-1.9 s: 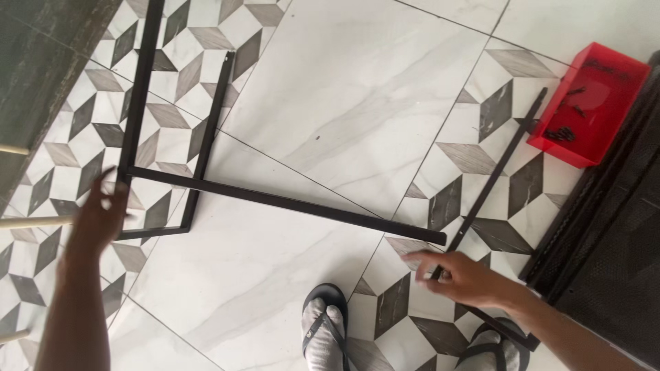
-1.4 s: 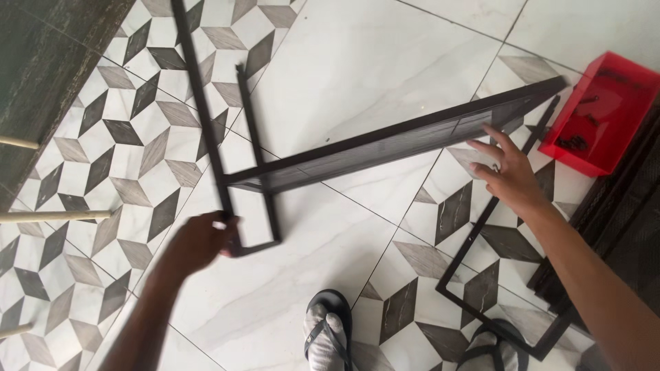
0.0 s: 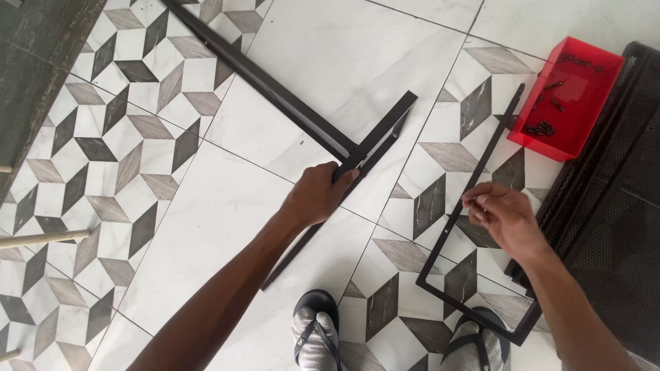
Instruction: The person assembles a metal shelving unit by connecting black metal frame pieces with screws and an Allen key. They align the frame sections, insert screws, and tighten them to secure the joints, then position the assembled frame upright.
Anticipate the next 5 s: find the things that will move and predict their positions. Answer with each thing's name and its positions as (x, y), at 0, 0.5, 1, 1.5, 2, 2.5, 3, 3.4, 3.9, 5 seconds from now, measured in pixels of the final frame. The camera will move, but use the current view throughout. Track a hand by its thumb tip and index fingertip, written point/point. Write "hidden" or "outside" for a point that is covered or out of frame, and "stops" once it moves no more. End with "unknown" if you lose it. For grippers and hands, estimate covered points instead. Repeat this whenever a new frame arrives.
black metal frame with attached mesh shelf: (309, 118) (286, 116) (304, 127) (307, 132) (311, 130) (311, 129) stops
silver Allen key: (477, 205) (428, 224) (393, 197) (391, 189) (390, 187) (391, 189) (390, 189) (384, 189) (388, 178) (385, 182)
left hand: (356, 170)/(335, 193) (352, 169)/(337, 127) (375, 167)/(389, 147) (379, 166)/(391, 149) (382, 165)/(393, 146) (380, 161)/(392, 145) (380, 163)/(392, 146) (378, 163)/(389, 147) (377, 162)/(390, 147) (374, 159)/(386, 143)
right hand: (478, 200)/(466, 200) (428, 209)/(420, 207) (397, 184)/(390, 184) (391, 177)/(389, 181) (393, 178)/(390, 184) (390, 171)/(393, 179) (389, 173)/(390, 179) (386, 170)/(388, 181) (379, 182)/(375, 185) (371, 197)/(377, 189)

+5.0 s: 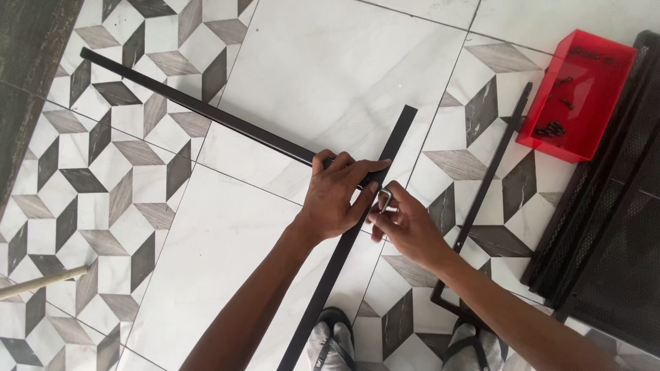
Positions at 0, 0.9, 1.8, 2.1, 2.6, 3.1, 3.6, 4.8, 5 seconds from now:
silver Allen key: (387, 200) (393, 190) (390, 189) (400, 182) (391, 198) (401, 180) (390, 205) (389, 208) (393, 201)
right hand: (372, 217)/(379, 208) (394, 167)/(392, 180) (389, 195)/(384, 190) (410, 166)/(397, 159) (390, 216)/(385, 205) (406, 196)/(392, 184) (400, 227)/(382, 213) (385, 238)/(372, 228) (391, 225)/(378, 211)

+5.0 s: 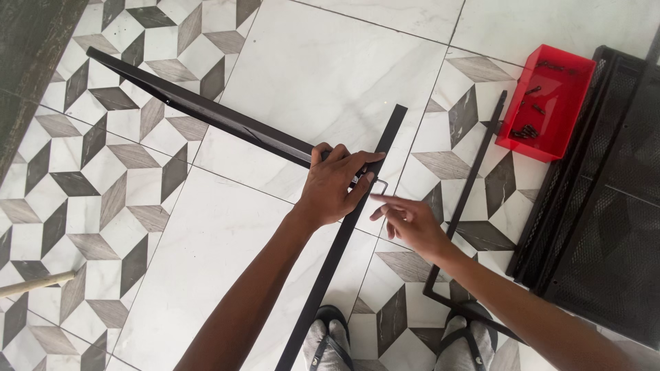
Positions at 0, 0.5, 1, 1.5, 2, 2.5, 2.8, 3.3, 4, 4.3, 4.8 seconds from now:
black metal frame with attached mesh shelf: (293, 149) (291, 149) (290, 149) (299, 161) (291, 178) (270, 192) (275, 188) (291, 183) (306, 195) (293, 186) (288, 191)
silver Allen key: (385, 189) (390, 175) (407, 178) (394, 203) (390, 190) (383, 201) (380, 220) (409, 250) (407, 266) (396, 255) (393, 241)
left hand: (369, 175)/(379, 158) (364, 170)/(378, 157) (337, 166)/(361, 150) (342, 234)/(337, 223) (347, 241)/(342, 221) (357, 216)/(357, 225) (357, 219)/(362, 234) (359, 222)/(365, 227) (379, 236)/(381, 250) (375, 222)/(384, 233) (380, 221)/(380, 234)
right hand: (383, 210)/(371, 199) (395, 164)/(388, 171) (413, 176)/(405, 176) (393, 201)/(386, 198) (372, 190)/(366, 192) (371, 198)/(367, 206) (384, 209)/(375, 208) (406, 249)/(394, 239) (408, 253)/(402, 249) (397, 245)/(395, 247) (394, 228)/(393, 231)

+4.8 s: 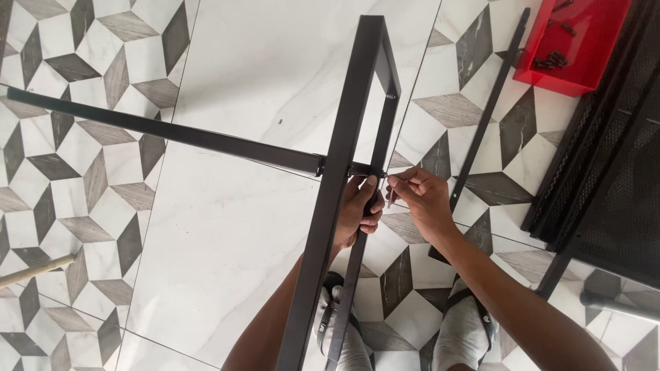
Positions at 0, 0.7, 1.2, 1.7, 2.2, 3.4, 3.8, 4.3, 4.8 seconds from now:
black metal frame with attached mesh shelf: (263, 153) (272, 154) (276, 153) (285, 153) (289, 154) (291, 153) (293, 154) (301, 155) (278, 154)
silver Allen key: (391, 195) (389, 197) (392, 198) (386, 200) (384, 192) (387, 192) (390, 192) (393, 197) (401, 168)
left hand: (372, 176)/(374, 191) (373, 178)/(372, 198) (371, 180)/(371, 211) (373, 184)/(370, 214) (374, 186)/(371, 212) (373, 185)/(375, 212) (376, 190)/(375, 209) (373, 196)/(377, 205) (379, 178)/(374, 203)
right hand: (392, 180)/(391, 182) (388, 182)/(389, 186) (391, 180)/(389, 186) (386, 185)/(389, 194) (386, 191)/(380, 193) (378, 195)/(376, 197) (380, 198)/(381, 196) (378, 212)/(384, 207) (405, 161)/(404, 158)

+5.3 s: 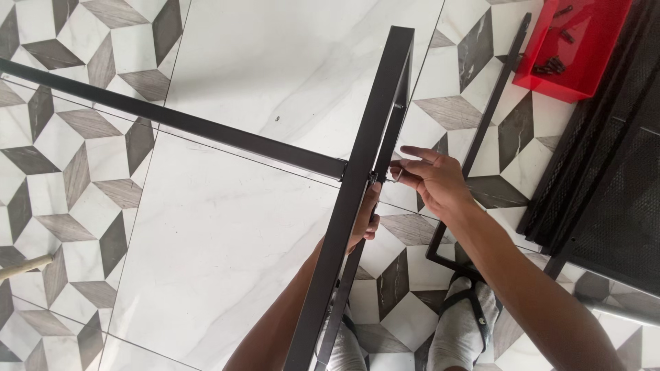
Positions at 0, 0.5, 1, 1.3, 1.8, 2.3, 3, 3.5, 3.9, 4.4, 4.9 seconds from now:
silver Allen key: (399, 174) (388, 194) (409, 223) (409, 228) (395, 235) (396, 214) (383, 206) (379, 209) (386, 195) (392, 176) (385, 198)
left hand: (378, 182)/(369, 209) (373, 186)/(376, 204) (373, 185)/(360, 213) (367, 191)/(358, 215) (366, 197)/(362, 215) (369, 198)/(374, 198) (366, 193)/(368, 195) (373, 211)/(368, 197) (365, 197)/(368, 198) stops
right hand: (404, 161)/(400, 151) (385, 204)/(384, 193) (416, 191)/(408, 188) (409, 234)/(412, 219) (393, 236)/(393, 230) (396, 205)/(388, 200) (383, 194)/(381, 200) (383, 195)/(378, 199) (380, 199)/(385, 195) (387, 193)/(395, 172) (388, 213)/(381, 205)

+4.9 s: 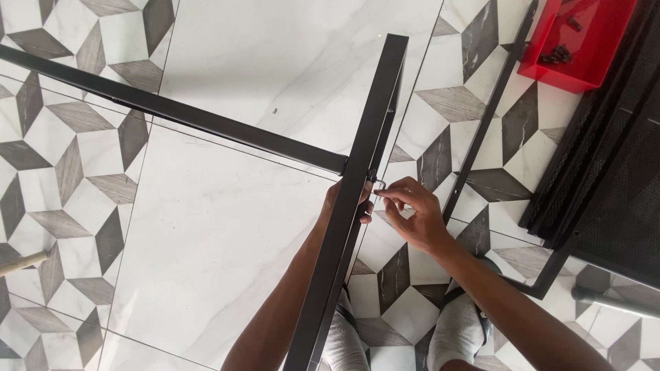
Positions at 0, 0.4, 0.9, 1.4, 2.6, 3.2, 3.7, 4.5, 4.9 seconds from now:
black metal frame with attached mesh shelf: (282, 146) (281, 147) (284, 149) (282, 152) (282, 153) (284, 154) (287, 154) (294, 156) (296, 158)
silver Allen key: (383, 188) (386, 182) (391, 176) (389, 176) (387, 176) (387, 175) (380, 193) (382, 188) (384, 187)
left hand: (365, 186)/(364, 190) (361, 186)/(361, 191) (361, 189)/(365, 191) (360, 190)/(362, 193) (359, 195)/(361, 188) (361, 194)/(361, 191) (362, 197)/(363, 190) (368, 201)/(366, 196) (370, 201)/(368, 197)
right hand: (386, 203)/(379, 195) (398, 190)/(384, 185) (401, 181)/(388, 170) (401, 196)/(386, 183) (401, 198)/(386, 179) (401, 191)/(389, 171) (379, 190)/(375, 191) (375, 201)/(383, 197) (380, 197)/(381, 189)

